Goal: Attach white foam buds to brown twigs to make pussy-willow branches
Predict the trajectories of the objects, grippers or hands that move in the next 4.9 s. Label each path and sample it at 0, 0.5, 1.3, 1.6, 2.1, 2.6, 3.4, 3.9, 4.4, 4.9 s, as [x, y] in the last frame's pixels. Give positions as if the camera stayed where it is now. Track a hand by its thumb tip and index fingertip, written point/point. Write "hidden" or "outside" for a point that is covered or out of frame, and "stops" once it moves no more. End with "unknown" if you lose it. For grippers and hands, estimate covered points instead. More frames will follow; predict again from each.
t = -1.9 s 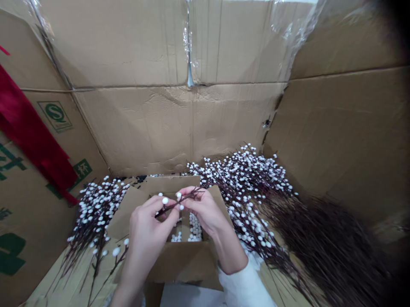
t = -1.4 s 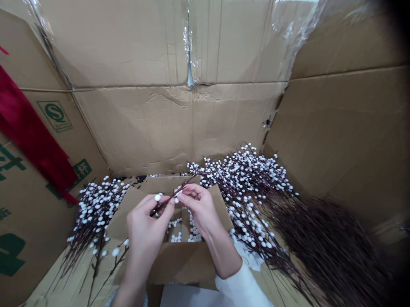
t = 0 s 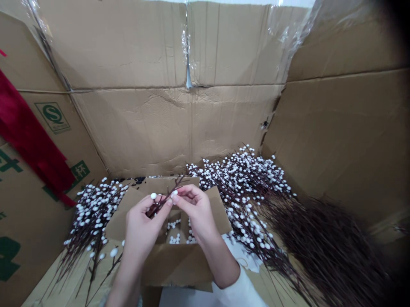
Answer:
white foam bud: [174, 194] [184, 188] [182, 197] [180, 195] [181, 199] [184, 195] [173, 202] stops
left hand: [172, 199]/[171, 202] [172, 209]/[171, 189] [167, 199]/[162, 198] [170, 200]/[165, 201] [163, 207]/[158, 204] [171, 205]/[164, 202] [165, 204]/[160, 203] [165, 204]/[162, 202] [166, 205]/[164, 203] [167, 205]/[167, 203]
right hand: [172, 196]/[177, 194] [179, 191]/[185, 190] [180, 200]/[174, 196] [178, 200]/[174, 193] [177, 202]/[176, 199] [179, 197]/[186, 193] [169, 207]/[172, 198] [169, 205]/[167, 201] stops

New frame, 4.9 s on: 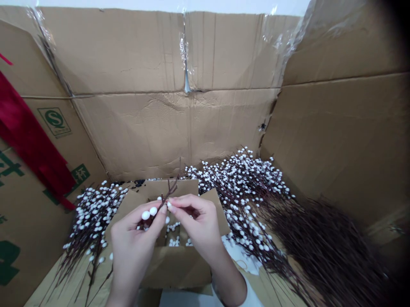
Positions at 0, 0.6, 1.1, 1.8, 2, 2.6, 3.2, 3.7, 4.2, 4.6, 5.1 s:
brown branching twig: [161, 206] [146, 205] [141, 207] [137, 209] [146, 210] [158, 204] [172, 216] [178, 217] [177, 220] stops
white foam bud: [169, 206] [154, 203] [149, 207] [146, 209] [154, 210] [165, 206] [177, 220] [183, 226] [180, 229] [182, 229] [184, 229]
white foam bud: hidden hidden hidden [165, 203] [178, 200] [187, 195] [184, 198] [181, 201] [180, 205] [181, 207] [181, 209]
left hand: [166, 207]/[166, 206] [151, 205]/[148, 206] [146, 207]/[143, 205] [140, 210]/[140, 211] [149, 209]/[147, 215] [162, 202]/[162, 206] [176, 211]/[176, 224] [184, 214]/[183, 232] [182, 215]/[176, 233] stops
right hand: [167, 207]/[165, 206] [171, 200]/[163, 194] [169, 232]/[168, 225] [161, 204]/[161, 204] [175, 191]/[177, 198] [184, 193]/[186, 195] [185, 192]/[186, 200] [180, 203]/[179, 197] [181, 204]/[179, 204] [180, 204]/[179, 207] [179, 207]/[181, 208]

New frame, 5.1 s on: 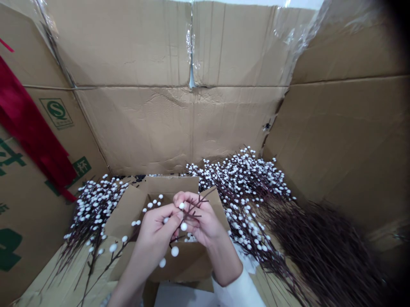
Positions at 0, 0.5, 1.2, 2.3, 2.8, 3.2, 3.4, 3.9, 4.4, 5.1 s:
brown branching twig: [180, 218] [178, 218] [178, 220] [174, 211] [159, 210] [153, 213] [157, 216] [159, 213] stops
white foam bud: [184, 226] [180, 229] [181, 229] [181, 214] [166, 213] [160, 219] [162, 224] [163, 221] hidden hidden
white foam bud: [182, 206] [181, 205] [180, 207] [174, 197] [154, 203] [146, 207] [150, 211] [150, 207] [152, 208] [154, 209]
white foam bud: hidden hidden hidden hidden [189, 199] [194, 199] [183, 201] [180, 201] stops
left hand: [185, 212]/[178, 231] [181, 214]/[175, 232] [181, 213]/[177, 232] [182, 206]/[180, 222] [165, 206]/[165, 212] [161, 207]/[159, 205] [167, 210]/[167, 208] [169, 209]/[164, 206] [167, 205]/[167, 207] [168, 205]/[171, 205]
right hand: [180, 204]/[182, 205] [178, 205]/[178, 206] [180, 206]/[178, 208] [183, 193]/[180, 190] [187, 197]/[194, 188] [191, 186]/[194, 193] [178, 201]/[184, 196] [179, 200]/[182, 197] [177, 199]/[180, 197] [175, 201]/[180, 197]

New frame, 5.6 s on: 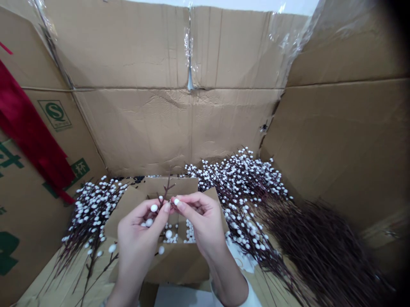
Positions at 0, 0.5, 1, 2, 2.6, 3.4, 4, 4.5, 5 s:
brown branching twig: [161, 212] [162, 212] [163, 211] [145, 205] stops
white foam bud: [154, 208] [155, 209] [155, 206] [138, 203] stops
white foam bud: [177, 201] [177, 202] [178, 201] [162, 193] stops
left hand: [170, 203]/[170, 203] [171, 205]/[170, 205] [171, 202]/[169, 203] [156, 199]/[151, 204] [157, 201]/[153, 205] [159, 202]/[156, 202] [159, 204]/[156, 203] [157, 204]/[154, 205] [156, 203]/[153, 206]
right hand: [172, 204]/[178, 200] [174, 202]/[177, 200] [174, 202]/[176, 201] [178, 226]/[178, 218] [182, 231]/[182, 222] [180, 223]/[181, 215] [181, 226]/[181, 218] [173, 219]/[174, 214] [177, 208]/[169, 200]

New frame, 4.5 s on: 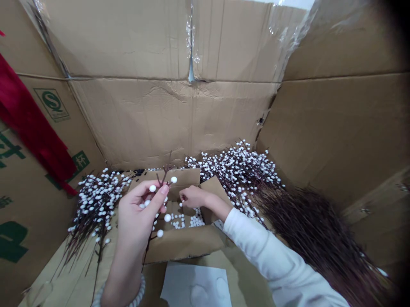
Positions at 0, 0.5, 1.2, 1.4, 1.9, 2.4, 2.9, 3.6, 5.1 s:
brown branching twig: [160, 190] [159, 189] [170, 193] [171, 193] [174, 194] [175, 205] [176, 207] [166, 214] [179, 204]
white foam bud: [152, 188] [152, 188] [163, 191] [164, 191] [169, 193] hidden hidden hidden hidden
white foam bud: [174, 180] [173, 180] [184, 184] [184, 184] [187, 185] [176, 201] [177, 199] hidden hidden
white foam bud: hidden [179, 194] [205, 187] [206, 185] [200, 186] [191, 190] [190, 191] [180, 209] hidden
white foam bud: hidden [183, 195] [193, 193] [197, 192] [212, 190] [207, 196] [205, 196] [215, 195] [188, 190]
left hand: [169, 187]/[166, 189] [169, 187]/[165, 190] [181, 191]/[178, 192] [181, 190]/[179, 190] [182, 191]/[181, 191] [183, 196]/[185, 200] [184, 197]/[187, 201] [174, 208]/[175, 206] [179, 198]/[186, 200]
right hand: [178, 207]/[177, 203] [182, 196]/[174, 188] [205, 170]/[198, 184] [206, 170]/[202, 186] [200, 180]/[200, 183] [192, 189]/[191, 194] [192, 189]/[191, 194] [211, 175]/[211, 198] [184, 195]/[188, 190]

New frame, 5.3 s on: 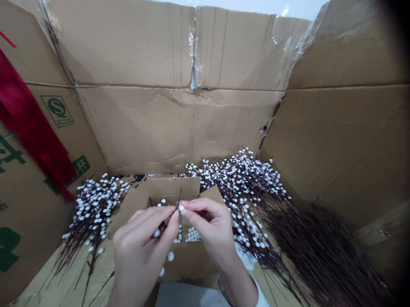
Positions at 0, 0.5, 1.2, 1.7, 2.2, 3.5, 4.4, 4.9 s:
brown branching twig: [171, 222] [155, 221] [150, 225] [164, 225] stops
white foam bud: [181, 208] [175, 204] [170, 205] [184, 211] hidden hidden hidden hidden
white foam bud: hidden hidden hidden [192, 198] [182, 211] [181, 214] stops
left hand: [173, 214]/[180, 217] [168, 209]/[174, 210] [163, 210]/[169, 212] [172, 212]/[180, 218] [175, 217]/[183, 221] [177, 217]/[183, 226] [175, 216]/[180, 227] [176, 214]/[183, 223]
right hand: [178, 211]/[180, 208] [188, 200]/[182, 202] [178, 232]/[177, 224] [193, 197]/[189, 194] [187, 210]/[180, 216] [183, 213]/[178, 217] stops

